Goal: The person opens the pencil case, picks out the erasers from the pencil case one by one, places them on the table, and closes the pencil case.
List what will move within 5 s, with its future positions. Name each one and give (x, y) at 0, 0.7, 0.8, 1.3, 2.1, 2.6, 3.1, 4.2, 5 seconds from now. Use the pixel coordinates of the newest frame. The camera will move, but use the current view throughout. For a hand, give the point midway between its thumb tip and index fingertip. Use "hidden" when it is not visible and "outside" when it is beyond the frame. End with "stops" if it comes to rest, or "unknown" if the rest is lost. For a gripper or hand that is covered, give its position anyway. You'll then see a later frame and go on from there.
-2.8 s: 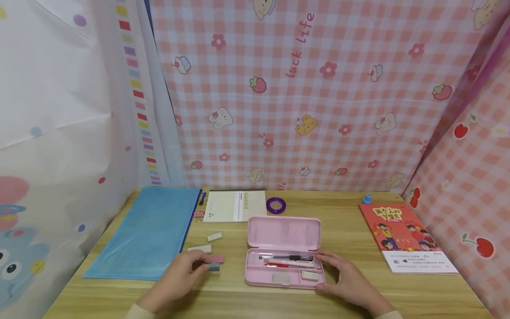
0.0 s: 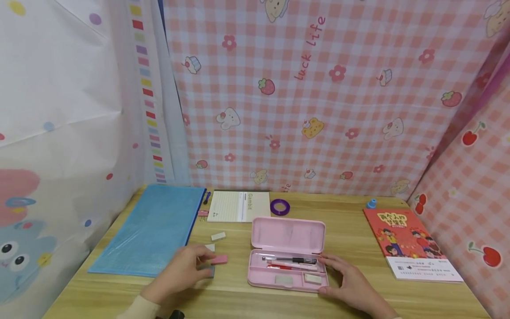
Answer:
grayish-white eraser: (284, 280) (284, 280) (284, 280) (284, 280) (284, 280) (284, 279) (283, 278) (283, 279) (270, 262)
left hand: (218, 260) (247, 263) (252, 265) (273, 274) (281, 278) (281, 276) (280, 273) (278, 272) (265, 254)

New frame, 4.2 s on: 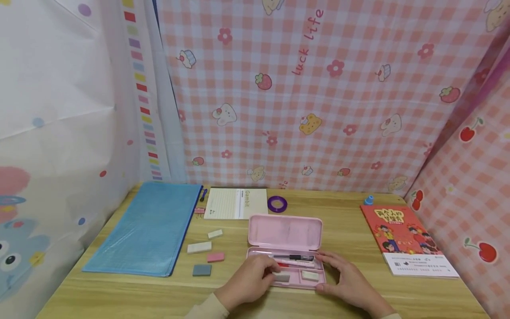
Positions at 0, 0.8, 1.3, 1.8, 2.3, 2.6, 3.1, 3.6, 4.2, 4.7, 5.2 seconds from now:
grayish-white eraser: (280, 276) (267, 259) (238, 243) (212, 233) (205, 226) (209, 224) stops
left hand: (275, 270) (262, 252) (234, 238) (210, 226) (204, 219) (208, 218) (211, 219) (212, 220) (211, 220) (219, 219) (257, 239)

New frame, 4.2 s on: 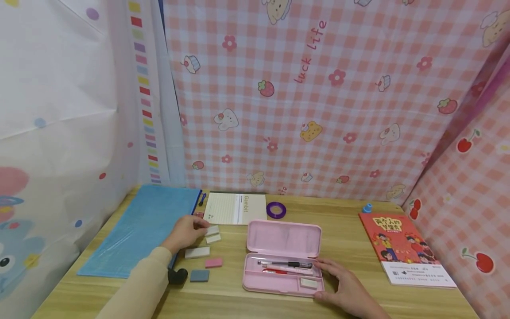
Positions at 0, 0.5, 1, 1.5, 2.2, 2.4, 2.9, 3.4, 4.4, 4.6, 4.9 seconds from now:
left hand: (209, 224) (219, 223) (256, 245) (289, 267) (306, 279) (306, 279) (307, 281) (309, 284) stops

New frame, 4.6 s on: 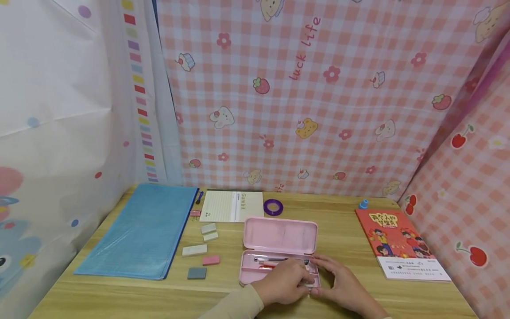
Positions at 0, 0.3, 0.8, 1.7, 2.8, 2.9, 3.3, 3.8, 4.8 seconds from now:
cream-white eraser: (308, 283) (306, 282) (305, 282) (294, 274) (191, 262) (190, 262) (190, 261) (189, 263) hidden
left hand: (309, 281) (308, 279) (307, 278) (294, 264) (198, 252) (197, 252) (195, 252) (196, 253) (219, 237)

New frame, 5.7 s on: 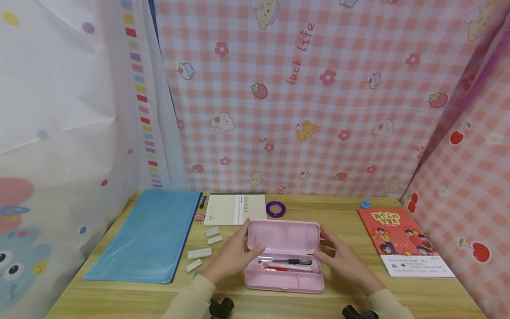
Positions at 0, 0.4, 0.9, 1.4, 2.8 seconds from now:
pink pencil case: (284, 256) (284, 257) (285, 265) (286, 270) (283, 271)
left hand: (255, 227) (255, 228) (257, 240) (261, 258) (266, 262)
right hand: (312, 234) (312, 234) (313, 244) (308, 258) (295, 263)

